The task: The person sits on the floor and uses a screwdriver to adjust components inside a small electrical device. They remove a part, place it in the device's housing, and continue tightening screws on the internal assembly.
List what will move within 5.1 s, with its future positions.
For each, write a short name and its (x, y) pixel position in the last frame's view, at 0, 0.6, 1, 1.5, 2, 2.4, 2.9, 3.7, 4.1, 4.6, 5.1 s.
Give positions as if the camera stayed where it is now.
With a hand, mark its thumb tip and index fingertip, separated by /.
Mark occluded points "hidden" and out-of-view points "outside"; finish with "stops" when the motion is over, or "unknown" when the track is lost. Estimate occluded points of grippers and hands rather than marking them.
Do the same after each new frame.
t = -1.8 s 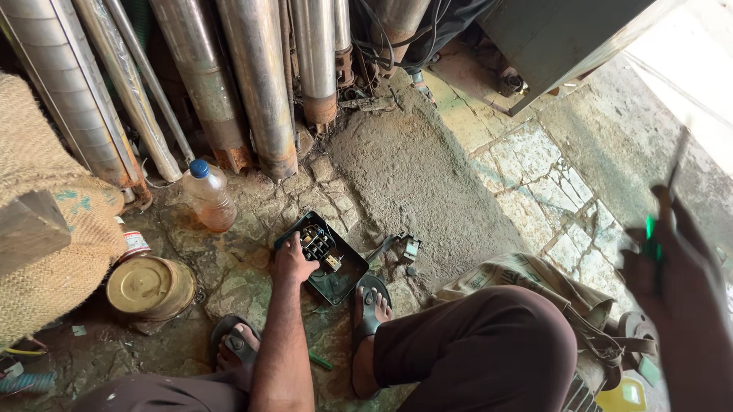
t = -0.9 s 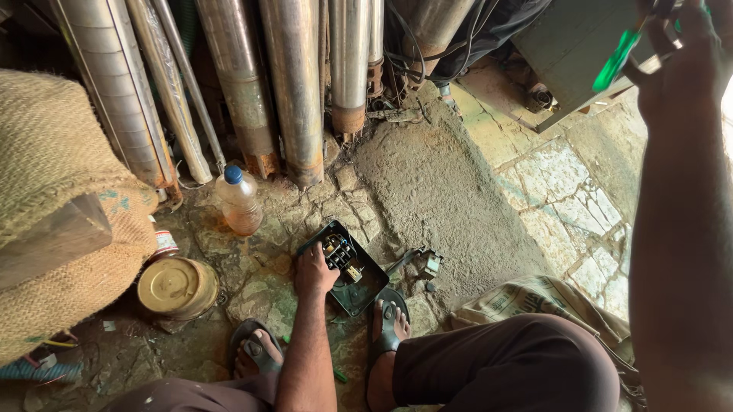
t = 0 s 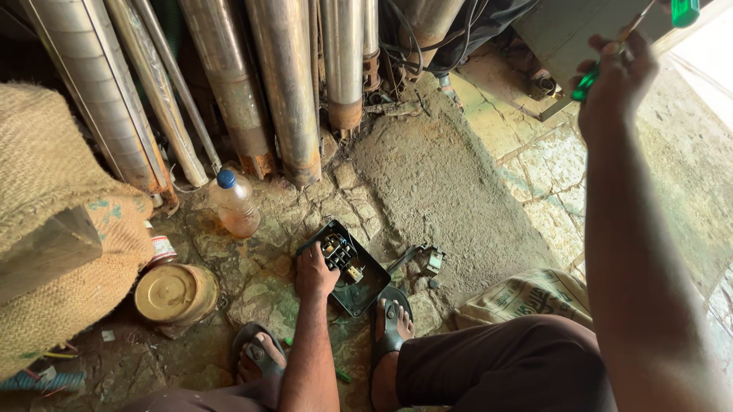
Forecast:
green-handled screwdriver with brownish shaft: (612, 55) (469, 341) (461, 373) (460, 374) (462, 366) (460, 363) (467, 343) (376, 195) (373, 207) (374, 225) (370, 224)
black electrical starter box: (346, 269) (350, 267) (359, 259) (356, 261) (354, 255) (356, 258) stops
left hand: (337, 271)/(316, 241) (345, 266)/(324, 236) (353, 271)/(333, 230) (354, 269)/(337, 227) (350, 263)/(328, 227) (351, 267)/(329, 228) (352, 271)/(330, 229) (354, 271)/(334, 231) (355, 274)/(330, 236) stops
right hand: (611, 42)/(624, 23) (481, 356)/(468, 334) (481, 389)/(474, 378) (483, 393)/(474, 374) (486, 386)/(465, 363) (489, 377)/(458, 361) (486, 359)/(458, 336) (392, 208)/(390, 191) (384, 215)/(381, 192) (382, 227)/(377, 209) (373, 224)/(370, 198)

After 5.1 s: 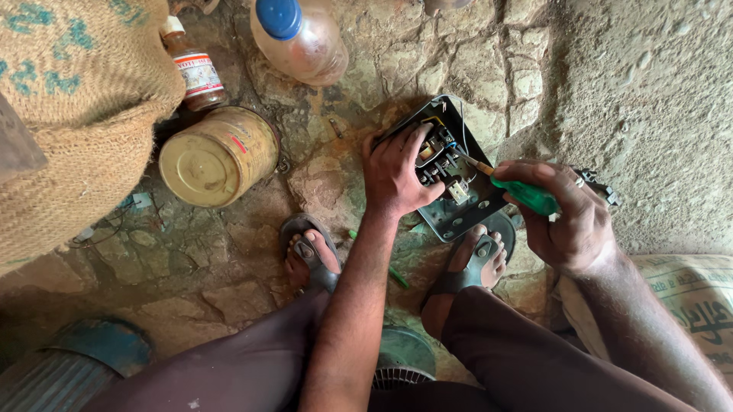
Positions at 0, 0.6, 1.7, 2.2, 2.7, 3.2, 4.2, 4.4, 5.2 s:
green-handled screwdriver with brownish shaft: (504, 181) (502, 178) (477, 171) (472, 168) (469, 169) (472, 170) (466, 171) (471, 169) (464, 170)
right hand: (509, 186)/(539, 165) (519, 183)/(545, 165) (491, 173)/(493, 153) (469, 180)/(484, 157) (472, 176)/(483, 154) (458, 185)/(490, 152) (456, 174)/(469, 161) (477, 171)/(481, 163) (449, 182)/(455, 161)

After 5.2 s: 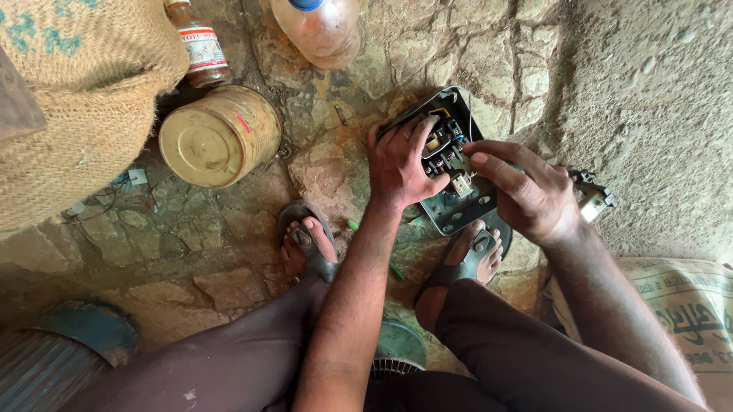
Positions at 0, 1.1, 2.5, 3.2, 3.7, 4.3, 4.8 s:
green-handled screwdriver with brownish shaft: (481, 160) (482, 159) (495, 151) (484, 157) (492, 149) stops
right hand: (463, 173)/(475, 150) (476, 153)/(489, 140) (495, 169)/(503, 186) (513, 148)/(499, 183) (515, 140)/(520, 174) (520, 135)/(516, 165) (521, 138)/(511, 171)

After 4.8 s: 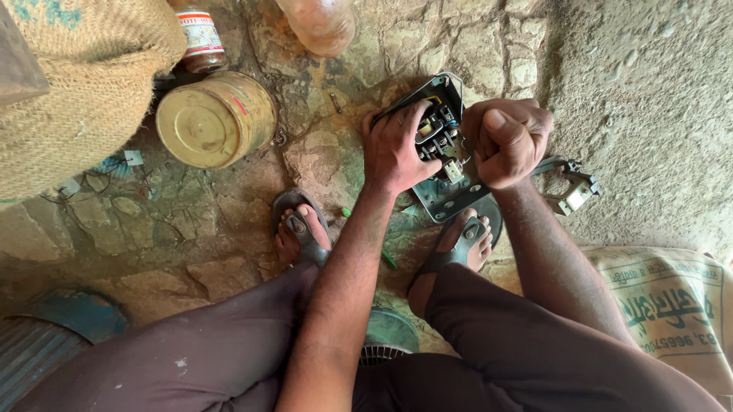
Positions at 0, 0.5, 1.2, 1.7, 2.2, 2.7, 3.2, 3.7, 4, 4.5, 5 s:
green-handled screwdriver with brownish shaft: (473, 130) (473, 131) (471, 131) (484, 123) (474, 131) (470, 131) (472, 132) (475, 131) (492, 125) (490, 131) (505, 143)
left hand: (434, 158)/(426, 97) (433, 157)/(426, 97) (434, 154)/(425, 94) (435, 159)/(428, 100) (433, 156)/(425, 97) (432, 156)/(427, 97) (433, 157)/(425, 97) (433, 157)/(424, 96) (433, 157)/(423, 96) (430, 161)/(423, 93) (421, 172)/(419, 92)
right hand: (504, 119)/(496, 154) (503, 114)/(491, 151) (509, 109)/(489, 148) (480, 114)/(490, 139) (484, 114)/(487, 150) (483, 110)/(474, 148) (491, 113)/(477, 148) (501, 105)/(485, 145) (532, 112)/(509, 99) (491, 129)/(516, 115) (524, 139)/(541, 128)

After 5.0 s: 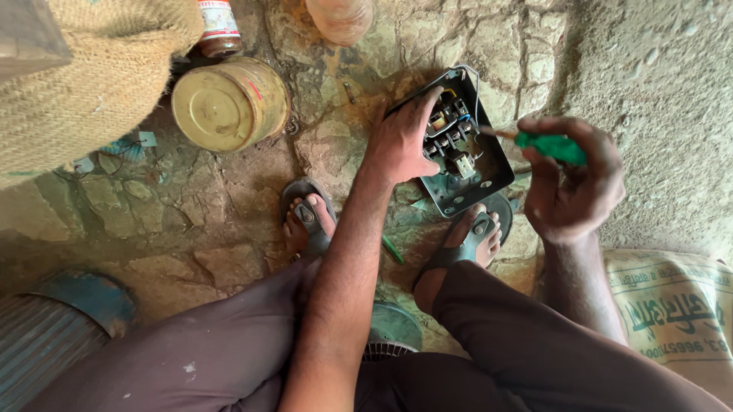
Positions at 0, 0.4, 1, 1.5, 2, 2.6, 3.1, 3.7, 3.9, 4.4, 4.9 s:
green-handled screwdriver with brownish shaft: (528, 141) (493, 157) (478, 153) (479, 154) (471, 148) (472, 151) (470, 152) (465, 150) (464, 148) (464, 145) (477, 132)
right hand: (547, 137)/(569, 128) (504, 158)/(527, 146) (488, 147)/(490, 134) (483, 156)/(493, 147) (459, 155)/(480, 131) (474, 155)/(485, 137) (467, 159)/(478, 144) (466, 155)/(465, 144) (466, 151)/(462, 142) (473, 146)/(474, 145) (479, 128)/(486, 123)

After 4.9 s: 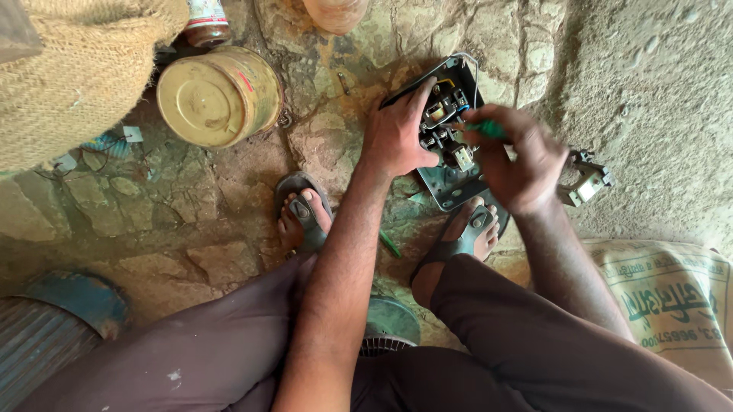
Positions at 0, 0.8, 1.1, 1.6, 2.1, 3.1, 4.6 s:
green-handled screwdriver with brownish shaft: (478, 127) (483, 145) (480, 147) (465, 152) (480, 156) (515, 138) (554, 332)
black electrical starter box: (448, 133) (451, 135) (451, 134) (453, 134) (459, 129) (472, 132) (474, 99)
left hand: (432, 156)/(431, 74) (434, 159)/(433, 74) (434, 159)/(433, 73) (435, 159)/(434, 72) (443, 156)/(438, 70) (463, 149)/(438, 91) (453, 116)/(416, 73)
right hand: (480, 122)/(488, 117) (481, 147)/(499, 122) (476, 147)/(491, 126) (469, 155)/(476, 143) (503, 165)/(466, 157) (524, 145)/(497, 130) (555, 361)/(564, 312)

